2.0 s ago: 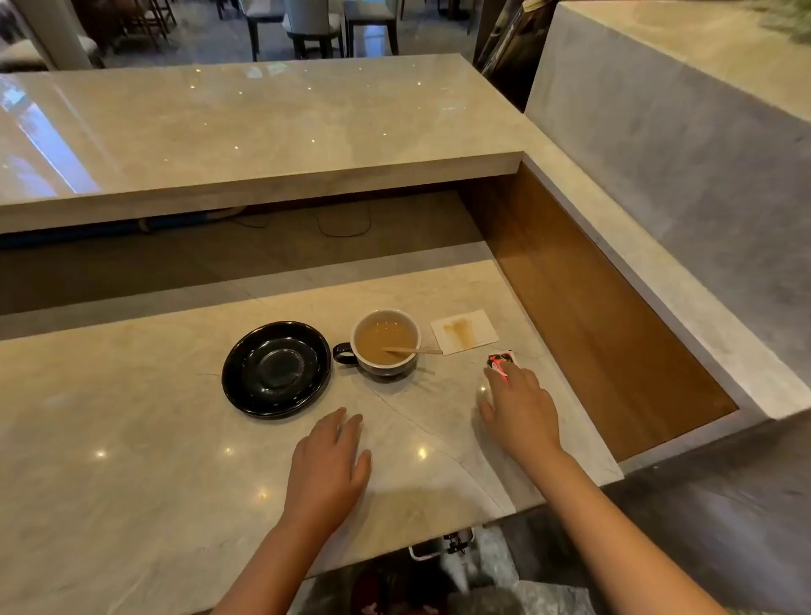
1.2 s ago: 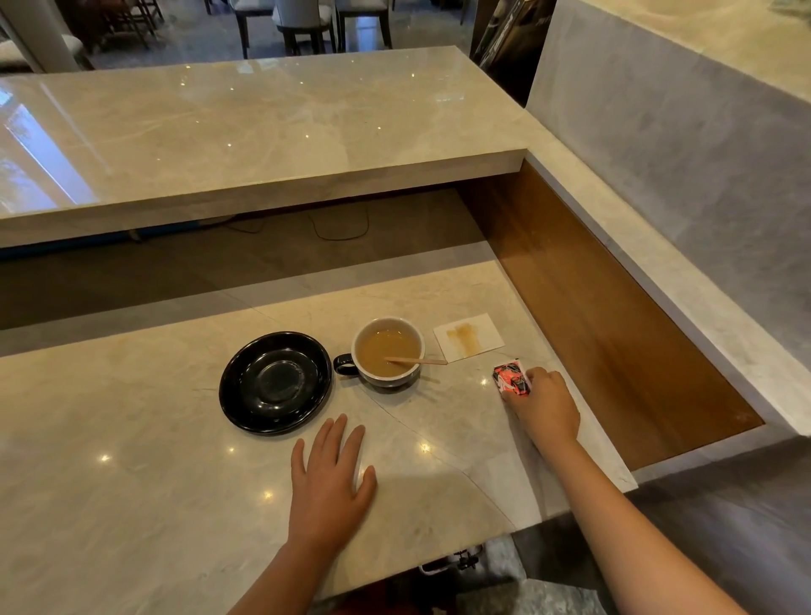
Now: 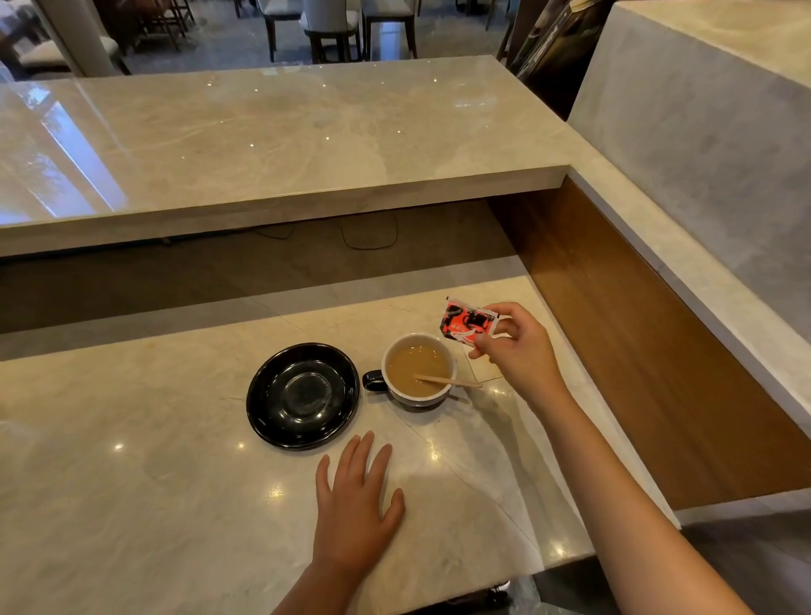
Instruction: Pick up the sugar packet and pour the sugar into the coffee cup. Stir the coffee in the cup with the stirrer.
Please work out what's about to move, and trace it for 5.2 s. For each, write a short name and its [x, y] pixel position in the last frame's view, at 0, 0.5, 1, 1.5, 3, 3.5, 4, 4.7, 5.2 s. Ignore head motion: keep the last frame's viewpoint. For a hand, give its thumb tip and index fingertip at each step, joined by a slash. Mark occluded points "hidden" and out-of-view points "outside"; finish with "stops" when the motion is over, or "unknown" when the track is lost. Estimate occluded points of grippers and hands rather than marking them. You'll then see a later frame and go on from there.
red and black sugar packet: [468, 323] [434, 338] [460, 321] [513, 326] [552, 401] stops
wooden stirrer: [447, 382] [447, 382] [447, 382] [447, 382] [447, 382] [441, 374] [426, 356] [453, 369] [424, 362]
right hand: [475, 335]/[482, 313] [449, 341]/[443, 321] [480, 330]/[473, 327] [519, 340]/[515, 334] [532, 408]/[523, 406] [464, 375]/[463, 372] [447, 347]/[440, 340] [473, 362]/[463, 360] [446, 360]/[435, 351]

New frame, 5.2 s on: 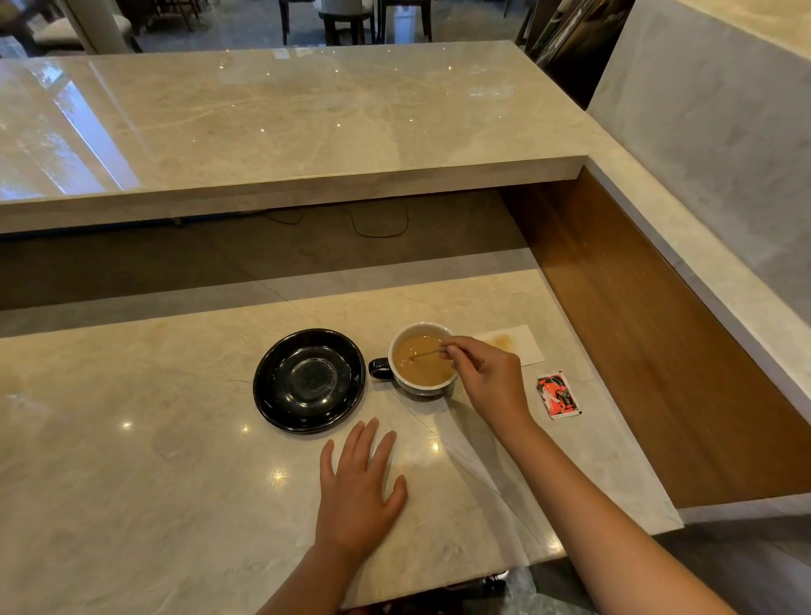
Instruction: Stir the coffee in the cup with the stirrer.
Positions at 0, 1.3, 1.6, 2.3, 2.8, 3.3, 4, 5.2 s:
wooden stirrer: [431, 351] [425, 357] [454, 347] [444, 359] [466, 350] [447, 365] [459, 366] [524, 347]
right hand: [453, 350]/[443, 341] [438, 354]/[431, 346] [475, 345]/[468, 341] [476, 353]/[466, 349] [491, 349]/[481, 346] [476, 353]/[464, 352] [485, 355]/[472, 359] [560, 358]/[550, 344]

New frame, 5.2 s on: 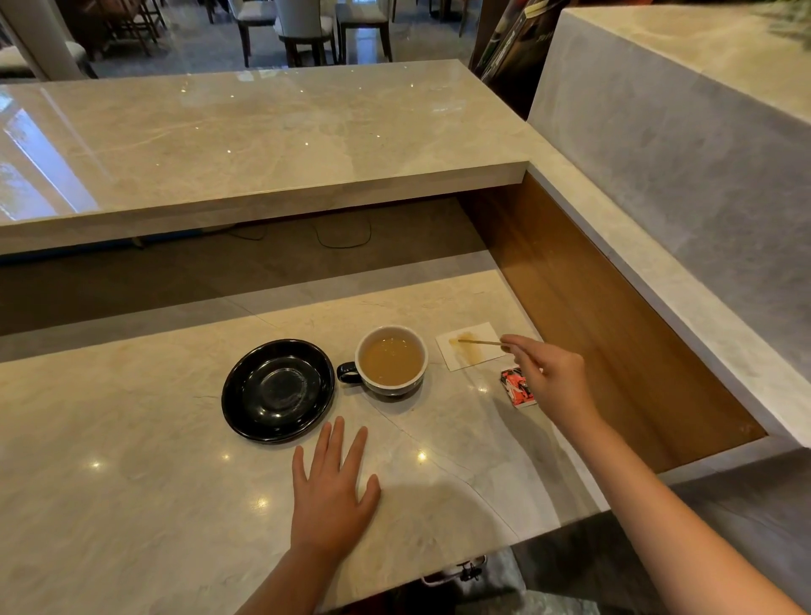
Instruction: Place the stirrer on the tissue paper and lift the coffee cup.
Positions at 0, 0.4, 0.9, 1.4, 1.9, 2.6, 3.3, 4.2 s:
wooden stirrer: [484, 341] [467, 354] [465, 366] stops
black and white coffee cup: [392, 360] [392, 360] [392, 360] [392, 360] [392, 360] [388, 362] [304, 361] [262, 375]
right hand: [515, 348]/[505, 336] [495, 388]/[485, 366] [488, 431]/[476, 405] [481, 426]/[477, 410] [385, 393]/[382, 326] [382, 399]/[362, 332] [294, 400]/[278, 333] [255, 412]/[240, 348]

